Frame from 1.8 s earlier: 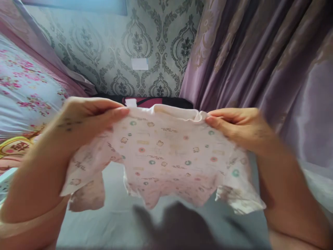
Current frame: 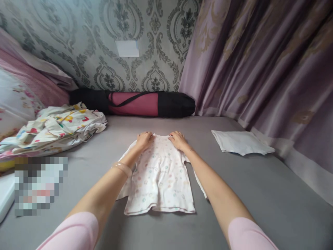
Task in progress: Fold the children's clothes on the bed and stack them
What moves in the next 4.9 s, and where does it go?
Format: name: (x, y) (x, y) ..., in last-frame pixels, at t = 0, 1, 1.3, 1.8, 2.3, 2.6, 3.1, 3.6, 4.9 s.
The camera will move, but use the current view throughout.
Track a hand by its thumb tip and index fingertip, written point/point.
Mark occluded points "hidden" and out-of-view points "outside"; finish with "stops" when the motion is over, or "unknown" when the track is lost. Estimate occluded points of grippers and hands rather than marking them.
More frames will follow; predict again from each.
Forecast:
pale pink patterned long-sleeved child's shirt: (161, 171) (164, 168) (165, 168) (167, 168) (164, 167) stops
left hand: (154, 137)/(152, 138) (159, 137)/(158, 134) (177, 145)/(182, 143) (183, 149)/(183, 143) (184, 149)/(185, 143) (186, 150)/(184, 142) (188, 151)/(184, 142) (186, 151)/(185, 144) (160, 151)/(159, 142)
right hand: (169, 137)/(169, 136) (202, 168)/(206, 168) (206, 175)/(202, 166) (227, 167)/(219, 163) (224, 160)/(224, 159) (229, 156)/(229, 153) (225, 153)/(221, 148) (189, 154)/(193, 147) (185, 153)/(186, 144)

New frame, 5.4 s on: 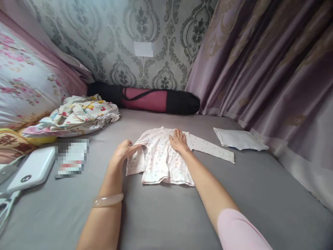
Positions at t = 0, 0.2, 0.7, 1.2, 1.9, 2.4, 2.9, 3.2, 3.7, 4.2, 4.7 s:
left hand: (141, 146)/(134, 147) (140, 148)/(134, 151) (140, 153)/(134, 152) (119, 138)/(123, 133) (111, 141)/(107, 142) unknown
right hand: (171, 135)/(176, 130) (167, 136)/(171, 130) (153, 134)/(158, 129) (151, 134)/(156, 130) (151, 135)/(156, 130) (150, 134)/(154, 130) (149, 135)/(153, 130) (151, 137)/(154, 130) stops

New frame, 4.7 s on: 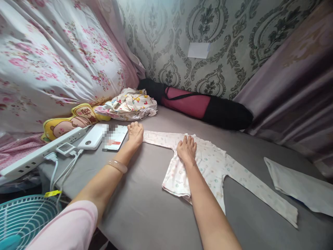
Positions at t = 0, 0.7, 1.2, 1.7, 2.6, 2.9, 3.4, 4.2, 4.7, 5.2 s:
pale pink patterned long-sleeved child's shirt: (199, 167) (199, 167) (199, 167) (199, 167) (197, 171) (197, 172) (194, 169) (196, 173) (196, 172) (192, 169)
left hand: (139, 129)/(142, 130) (166, 143)/(168, 138) (167, 144)/(167, 138) (164, 173)/(157, 173) (163, 176)/(162, 168) (168, 173)/(166, 172) (193, 186)/(192, 168) (170, 151)/(174, 150) (171, 145)/(173, 146) (168, 145)/(172, 146)

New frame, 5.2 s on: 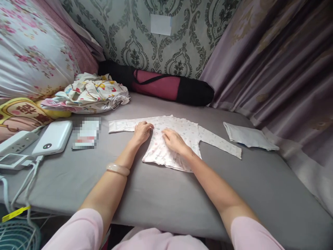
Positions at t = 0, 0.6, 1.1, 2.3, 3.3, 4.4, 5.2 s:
left hand: (149, 129)/(153, 129) (148, 128)/(152, 128) (155, 129)/(157, 127) (207, 173)/(204, 177) (171, 152)/(170, 140) (157, 165)/(161, 153) (171, 155)/(175, 149)
right hand: (163, 138)/(159, 135) (145, 157)/(147, 144) (166, 159)/(159, 163) (206, 140)/(201, 139) (185, 157)/(184, 144) (195, 189)/(190, 170) (237, 149)/(238, 151)

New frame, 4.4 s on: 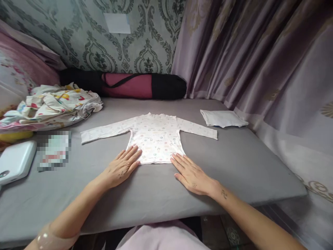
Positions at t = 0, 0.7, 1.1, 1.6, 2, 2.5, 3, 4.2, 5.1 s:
left hand: (138, 163)/(142, 151) (149, 150)/(153, 143) (168, 133)/(172, 128) (176, 128)/(177, 119) (178, 129)/(179, 121) (171, 127)/(174, 114) (148, 111)/(151, 116) (151, 125)/(151, 119) (151, 124)/(147, 119)
right hand: (175, 176)/(170, 160) (214, 131)/(215, 133) unknown

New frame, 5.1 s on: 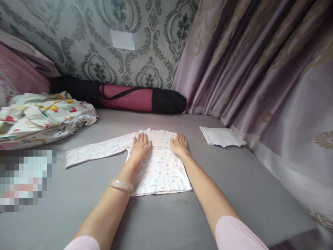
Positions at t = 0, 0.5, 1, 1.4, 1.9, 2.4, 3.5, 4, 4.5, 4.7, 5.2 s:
left hand: (149, 141)/(145, 135) (146, 142)/(145, 133) (146, 141)/(145, 135) (146, 140)/(146, 135) (141, 140)/(141, 137) (85, 147)/(80, 148) (80, 124)/(76, 123) (136, 115)/(134, 120) (136, 132)/(137, 130) (141, 145)/(138, 139) (142, 146)/(133, 140)
right hand: (172, 138)/(180, 135) (148, 144)/(147, 136) (166, 142)/(172, 135) (169, 138)/(174, 132) (165, 137)/(166, 131) (149, 139)/(151, 132) (131, 141)/(135, 133) (149, 136)/(147, 134) unknown

